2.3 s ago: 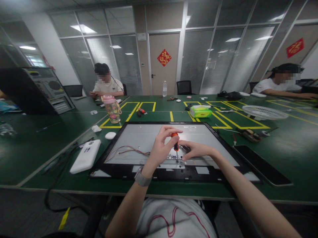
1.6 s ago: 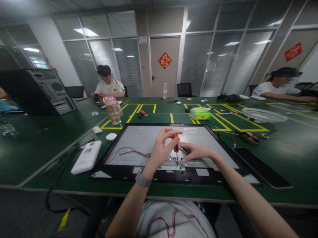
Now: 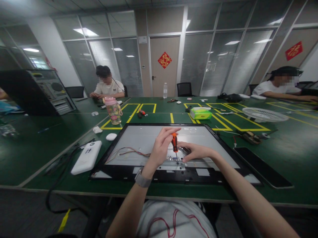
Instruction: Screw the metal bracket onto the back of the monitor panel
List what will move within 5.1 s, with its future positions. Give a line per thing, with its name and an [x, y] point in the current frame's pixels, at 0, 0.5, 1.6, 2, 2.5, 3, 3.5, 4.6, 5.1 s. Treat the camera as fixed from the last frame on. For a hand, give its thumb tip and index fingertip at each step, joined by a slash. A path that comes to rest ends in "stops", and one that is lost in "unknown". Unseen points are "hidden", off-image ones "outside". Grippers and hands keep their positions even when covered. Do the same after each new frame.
orange and black screwdriver: [175, 145] [175, 144] [172, 145] [157, 142] [159, 143] [157, 143] stops
left hand: [173, 135]/[181, 129] [172, 135]/[179, 127] [173, 143]/[171, 130] [161, 137]/[157, 128] [163, 139]/[161, 130] [155, 136]/[159, 132] [152, 135]/[158, 130] [156, 135]/[159, 132] [153, 135]/[159, 131]

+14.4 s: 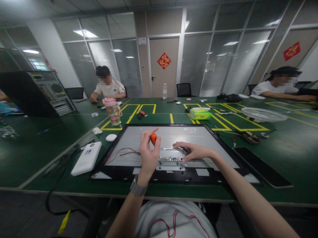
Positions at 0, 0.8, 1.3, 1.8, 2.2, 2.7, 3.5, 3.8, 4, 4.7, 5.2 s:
left hand: [158, 137]/[158, 130] [154, 137]/[159, 131] [157, 137]/[158, 129] [155, 137]/[159, 132] [154, 137]/[160, 132] [159, 138]/[162, 134] [159, 137]/[160, 135] [157, 136]/[158, 132] [156, 136]/[159, 130] [158, 135]/[160, 131] [152, 135]/[156, 132]

